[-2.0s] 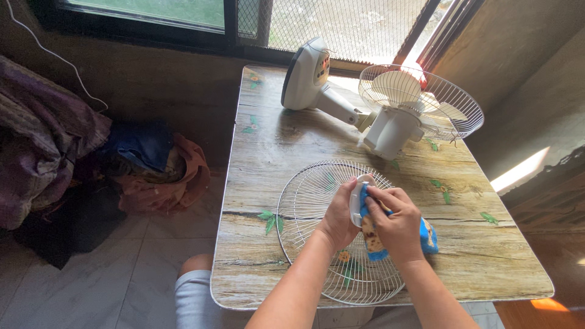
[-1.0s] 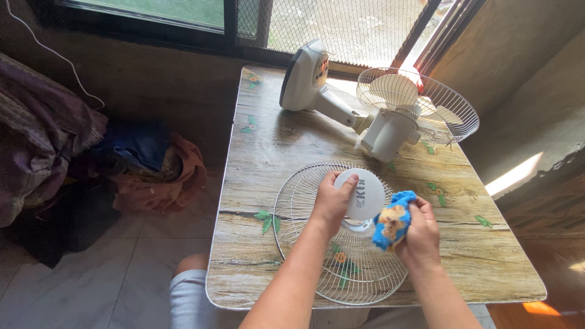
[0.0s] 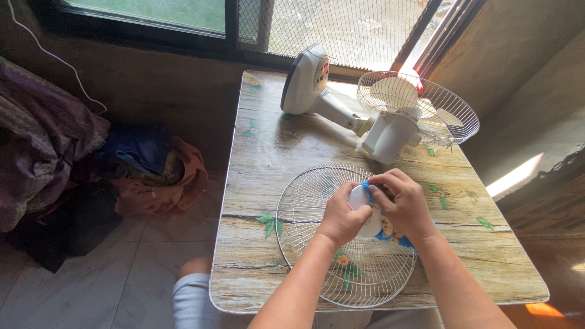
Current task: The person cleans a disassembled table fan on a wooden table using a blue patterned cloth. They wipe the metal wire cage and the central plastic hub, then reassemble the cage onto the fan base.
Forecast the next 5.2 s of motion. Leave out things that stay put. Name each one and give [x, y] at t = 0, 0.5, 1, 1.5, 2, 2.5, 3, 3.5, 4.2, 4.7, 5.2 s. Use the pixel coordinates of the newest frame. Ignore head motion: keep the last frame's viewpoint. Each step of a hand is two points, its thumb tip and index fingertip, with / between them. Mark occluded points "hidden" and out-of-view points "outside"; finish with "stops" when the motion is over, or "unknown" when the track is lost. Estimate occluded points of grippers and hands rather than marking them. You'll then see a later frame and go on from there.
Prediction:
round white plastic fan hub cap: [366, 210] [366, 205] [360, 194] [364, 212] [360, 214] [373, 199] [373, 195] [370, 196] [366, 188] [367, 195] [368, 202]
blue patterned cloth: [389, 231] [384, 230] [415, 234] [380, 229] [375, 232] [386, 224] [384, 226] [380, 226] [416, 237] stops
left hand: [368, 208]/[364, 192] [366, 203]/[363, 187] [349, 181]/[363, 194] [350, 181]/[363, 197] [352, 182]/[360, 199] [364, 192]/[368, 190] [367, 190]/[372, 184] [363, 186]/[369, 185] [355, 183]/[367, 192] [350, 184]/[365, 194] [350, 182]/[363, 186]
right hand: [372, 190]/[371, 183] [387, 207]/[389, 202] [351, 200]/[354, 195] [382, 201]/[385, 198] [364, 199]/[366, 189] [396, 190]/[393, 188] [388, 186]/[389, 181] [389, 191]/[390, 187] [365, 195]/[367, 189] [362, 193]/[364, 189] [355, 227]/[358, 220]

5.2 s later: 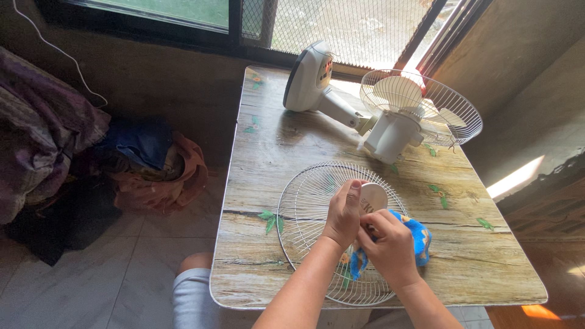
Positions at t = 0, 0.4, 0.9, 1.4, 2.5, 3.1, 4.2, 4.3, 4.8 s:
round white plastic fan hub cap: [371, 201] [371, 189] [371, 205] [370, 202] [377, 189] [363, 187] [359, 192] stops
blue patterned cloth: [416, 239] [417, 240] [383, 234] [380, 230] [383, 229] [373, 228] [372, 229] [378, 231] [387, 234]
left hand: [354, 181]/[366, 185] [357, 181]/[368, 187] [362, 186]/[367, 190] [367, 191]/[367, 187] [371, 189]/[356, 172] [372, 185]/[351, 167] [346, 175]/[348, 167] [344, 174]/[348, 167] [357, 178]/[355, 170]
right hand: [357, 226]/[361, 219] [359, 205]/[361, 198] [385, 211]/[386, 206] [384, 204]/[386, 196] [397, 207]/[405, 200] [381, 210]/[385, 199] [385, 211]/[384, 201] [393, 212]/[390, 200] [379, 212]/[378, 201]

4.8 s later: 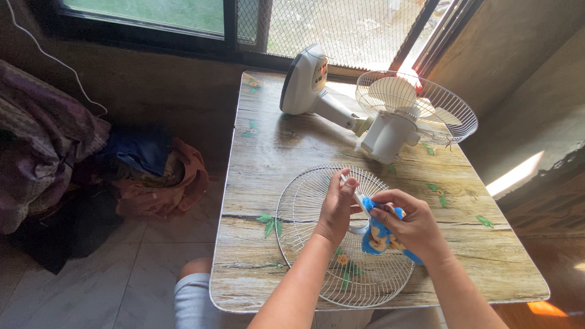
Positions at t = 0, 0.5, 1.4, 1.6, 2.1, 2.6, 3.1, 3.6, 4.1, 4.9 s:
blue patterned cloth: [382, 234] [378, 236] [383, 233] [400, 220] [395, 210] [370, 214] [372, 216] [372, 216] [397, 208] [386, 197]
left hand: [350, 179]/[350, 171] [353, 177]/[354, 173] [363, 187]/[350, 168] [347, 181]/[348, 168] [345, 183]/[364, 182] [348, 181]/[368, 188] [347, 182]/[367, 188] [351, 183]/[370, 187] [344, 181]/[363, 182] [346, 183]/[367, 190]
right hand: [374, 212]/[373, 201] [377, 213]/[375, 204] [388, 205]/[391, 198] [423, 191]/[418, 185] [421, 186]/[419, 183] [374, 194]/[374, 185] [373, 195]/[371, 191] [375, 194]/[373, 198] [422, 178]/[421, 177] [374, 213]/[380, 215]

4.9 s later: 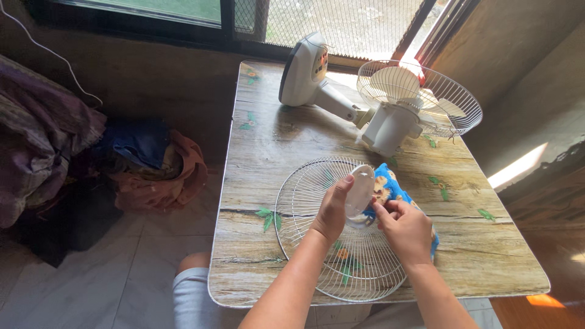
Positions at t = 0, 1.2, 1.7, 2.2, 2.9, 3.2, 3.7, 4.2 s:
round white plastic fan hub cap: [359, 191] [374, 201] [370, 199] [368, 199] [365, 193] [363, 182] [371, 195] [368, 195]
blue patterned cloth: [388, 191] [390, 190] [393, 199] [386, 194] [401, 190] [414, 196] [388, 211] [386, 213]
left hand: [348, 177]/[370, 184] [368, 187]/[375, 198] [363, 184]/[377, 188] [362, 183]/[377, 184] [357, 183]/[370, 189] [366, 190]/[363, 172] [387, 215]/[365, 167] [384, 218]/[363, 167]
right hand: [376, 207]/[382, 209] [398, 188]/[392, 177] [398, 189]/[393, 174] [387, 197]/[383, 182] [443, 176]/[443, 168] [449, 170]/[450, 161] [390, 189]/[384, 189] [387, 191]/[378, 193]

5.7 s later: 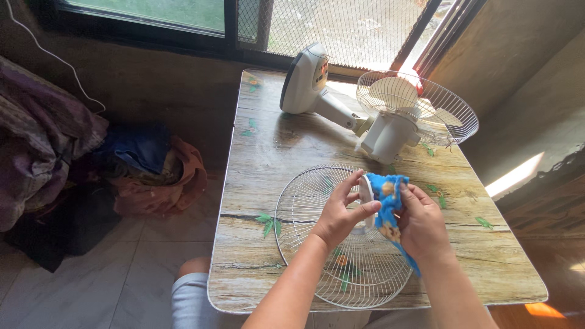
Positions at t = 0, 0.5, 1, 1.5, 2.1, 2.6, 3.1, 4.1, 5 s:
round white plastic fan hub cap: [367, 196] [369, 202] [372, 204] [377, 202] [371, 202] [371, 204] [373, 203] [380, 203] [374, 204]
blue patterned cloth: [388, 207] [390, 232] [398, 219] [403, 234] [396, 232] [392, 234] [396, 209] [399, 226] [388, 220]
left hand: [378, 207]/[361, 171] [384, 219]/[368, 174] [389, 233]/[370, 176] [394, 233]/[364, 171] [384, 231]/[366, 172] [381, 232]/[365, 172] [387, 234]/[366, 173] [393, 224]/[363, 172] [383, 234]/[372, 174]
right hand: [403, 188]/[393, 187] [386, 206]/[380, 199] [404, 192]/[390, 191] [397, 195]/[390, 189] [389, 205]/[383, 200] [387, 207]/[381, 202] [416, 200]/[406, 189] [397, 201]/[393, 194] [395, 193]/[385, 187]

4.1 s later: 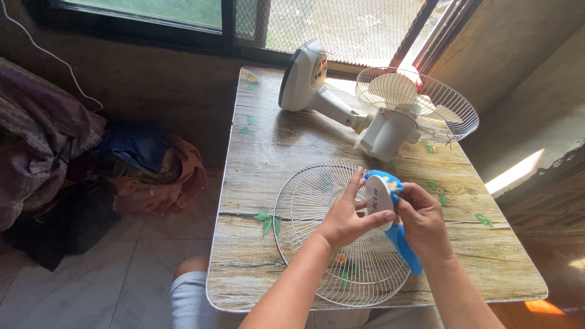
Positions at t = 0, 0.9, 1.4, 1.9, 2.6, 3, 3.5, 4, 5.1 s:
blue patterned cloth: [398, 224] [387, 218] [396, 229] [396, 232] [394, 235] stops
left hand: [391, 222]/[361, 170] [382, 232]/[370, 172] [377, 236]/[380, 177] [379, 238]/[384, 178] [379, 238]/[381, 178] [379, 238]/[381, 178] [388, 234]/[375, 174] stops
right hand: [396, 198]/[391, 191] [393, 191]/[384, 184] [389, 192]/[376, 193] [390, 195]/[381, 196] [391, 196]/[384, 198] [390, 196]/[380, 195] [389, 200]/[375, 193] [389, 202]/[376, 190] [388, 207]/[376, 196]

